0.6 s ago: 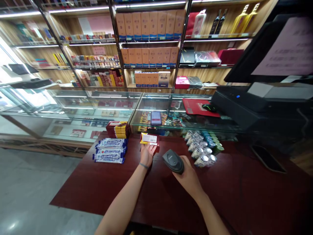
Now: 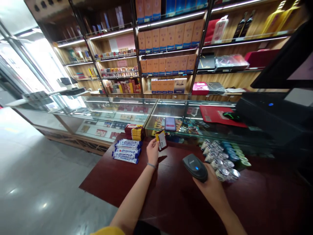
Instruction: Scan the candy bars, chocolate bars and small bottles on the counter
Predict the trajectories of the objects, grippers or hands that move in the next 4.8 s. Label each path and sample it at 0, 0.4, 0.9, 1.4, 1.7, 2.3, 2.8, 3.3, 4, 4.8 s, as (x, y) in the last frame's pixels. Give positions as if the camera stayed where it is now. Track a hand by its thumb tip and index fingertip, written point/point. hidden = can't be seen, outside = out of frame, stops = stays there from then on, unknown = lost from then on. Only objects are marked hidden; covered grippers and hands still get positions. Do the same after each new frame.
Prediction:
dark gray handheld barcode scanner: (196, 167) (196, 168) (195, 167) (205, 172) (228, 182) (287, 213) (266, 200) (195, 183) (193, 181) (195, 175)
yellow and maroon chocolate bar: (161, 140) (139, 124) (137, 127) stops
small cream bottle with silver cap: (221, 174) (221, 174) (221, 174) (222, 175) (222, 176) (223, 177) (199, 163) (165, 155) (158, 148) (150, 135)
left hand: (159, 141)/(158, 139) (135, 128)/(137, 123) (133, 132)/(138, 128) (138, 131)/(140, 127) (167, 141)/(165, 133) (228, 184)/(224, 169) (199, 163)/(193, 152) (165, 154)/(165, 146) (161, 150)/(155, 141) (152, 138)/(150, 132)
right hand: (195, 173)/(196, 167) (196, 173)/(197, 167) (194, 171)/(196, 166) (203, 177)/(204, 168) (226, 189)/(228, 179) (282, 222)/(289, 211) (262, 208)/(265, 197) (198, 191)/(196, 179) (195, 189)/(194, 178) (196, 180)/(195, 170)

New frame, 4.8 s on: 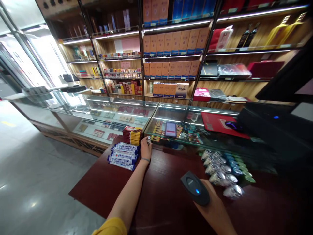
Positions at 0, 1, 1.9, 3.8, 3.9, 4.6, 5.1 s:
dark gray handheld barcode scanner: (195, 189) (208, 197) outside (198, 199) (199, 199) (197, 195) (197, 193)
small cream bottle with silver cap: (217, 178) (217, 178) (218, 179) (155, 152) (152, 150) (148, 143) (147, 143)
left hand: (151, 143)/(149, 137) (158, 148)/(153, 139) (244, 207)/(243, 187) (160, 154)/(154, 146) (156, 152)/(151, 145) (150, 147)/(147, 141) (150, 145)/(145, 138)
right hand: (196, 195)/(195, 184) (211, 208)/(208, 192) outside (201, 208)/(199, 195) (202, 207)/(200, 194) (200, 202)/(198, 190) (200, 200)/(198, 188)

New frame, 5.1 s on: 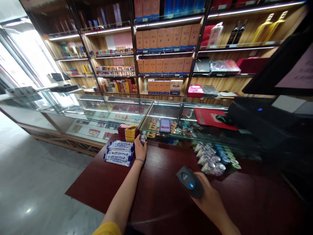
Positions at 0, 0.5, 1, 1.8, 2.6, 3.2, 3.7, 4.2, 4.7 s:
dark gray handheld barcode scanner: (190, 182) (201, 186) (248, 207) (243, 204) (181, 187) (185, 185) (185, 184) (187, 184) (218, 191)
small cream bottle with silver cap: (207, 168) (207, 168) (207, 165) (191, 163) (159, 153) (141, 147) (142, 145) stops
left hand: (145, 142)/(140, 134) (154, 145)/(151, 139) (208, 173)/(201, 157) (191, 164)/(185, 152) unknown
right hand: (193, 188)/(191, 177) (205, 195)/(201, 181) (250, 217)/(247, 201) (244, 213)/(242, 198) (186, 195)/(182, 181) (188, 191)/(185, 180) (189, 191)/(185, 180) (191, 190)/(188, 179) (220, 199)/(219, 187)

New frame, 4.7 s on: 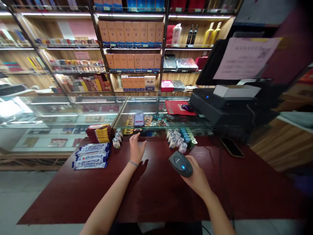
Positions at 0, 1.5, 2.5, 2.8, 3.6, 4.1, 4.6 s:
dark gray handheld barcode scanner: (181, 164) (154, 172) (150, 171) (150, 170) (176, 163) (199, 165) (195, 165)
small cream bottle with silver cap: (173, 144) (127, 152) (115, 148) stops
small cream bottle with silver cap: hidden (171, 139) (171, 139) (171, 139) (171, 139) (173, 138) (162, 142)
left hand: (145, 142)/(140, 133) (126, 148)/(127, 140) (118, 149)/(113, 146) (117, 150)/(114, 145) (145, 147)/(142, 139) (175, 143)/(173, 133) (163, 142)/(160, 135)
right hand: (182, 170)/(181, 161) (159, 176)/(154, 166) (156, 174)/(151, 166) (156, 174)/(151, 166) (179, 170)/(178, 160) (200, 172)/(200, 163) (196, 170)/(196, 162)

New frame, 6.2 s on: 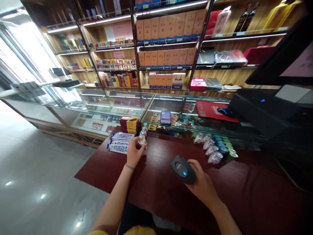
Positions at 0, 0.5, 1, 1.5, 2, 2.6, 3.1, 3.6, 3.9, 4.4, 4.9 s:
dark gray handheld barcode scanner: (183, 170) (182, 169) (183, 170) (212, 176) (250, 193) (236, 184) (194, 171) (183, 172) (185, 171) (189, 170) (196, 172)
small cream bottle with silver cap: (142, 141) (140, 146) stops
small pink bottle with silver cap: (215, 157) (215, 157) (215, 157) (215, 157) (216, 157) (194, 152) (163, 143) (162, 143) (163, 142) (155, 135) (155, 130)
left hand: (145, 144)/(141, 139) (143, 147)/(140, 143) (142, 147)/(139, 142) (170, 152)/(168, 145) (220, 166)/(218, 152) (198, 155)/(192, 143) (161, 142)/(161, 135) (161, 141)/(162, 136) (161, 142)/(160, 135) (157, 138)/(155, 131) (157, 132)/(155, 126)
right hand: (187, 175)/(184, 167) (186, 175)/(183, 167) (187, 176)/(184, 167) (213, 183)/(213, 172) (251, 201)/(252, 190) (237, 191)/(238, 181) (198, 176)/(196, 165) (189, 177)/(186, 169) (189, 176)/(187, 167) (192, 176)/(190, 166) (199, 178)/(196, 167)

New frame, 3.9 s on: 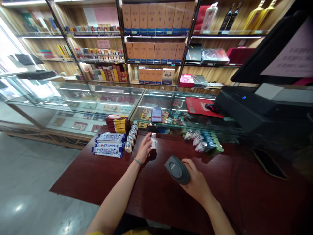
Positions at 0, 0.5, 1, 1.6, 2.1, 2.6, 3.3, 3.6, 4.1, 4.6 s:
dark gray handheld barcode scanner: (177, 170) (181, 169) (187, 170) (189, 172) (215, 178) (239, 188) (208, 174) (182, 173) (177, 174) (181, 173)
small pink bottle with silver cap: (154, 141) (146, 134) (146, 128) stops
small pink bottle with silver cap: (201, 147) (201, 147) (201, 147) (201, 147) (201, 147) (202, 145) (163, 143) (150, 142) (150, 142) (143, 136)
left hand: (152, 141)/(150, 134) (147, 138)/(145, 130) (147, 131)/(146, 124) (148, 131)/(146, 124) (185, 144)/(183, 136) (205, 152)/(206, 142) (162, 142)/(160, 134) (149, 141)/(149, 134) (148, 140)/(147, 134) (145, 138)/(142, 132)
right hand: (181, 176)/(179, 166) (184, 175)/(182, 165) (190, 176)/(187, 165) (194, 178)/(191, 167) (218, 186)/(217, 175) (241, 196)/(241, 185) (210, 181)/(210, 170) (187, 179)/(185, 166) (182, 180)/(180, 168) (185, 180)/(182, 168)

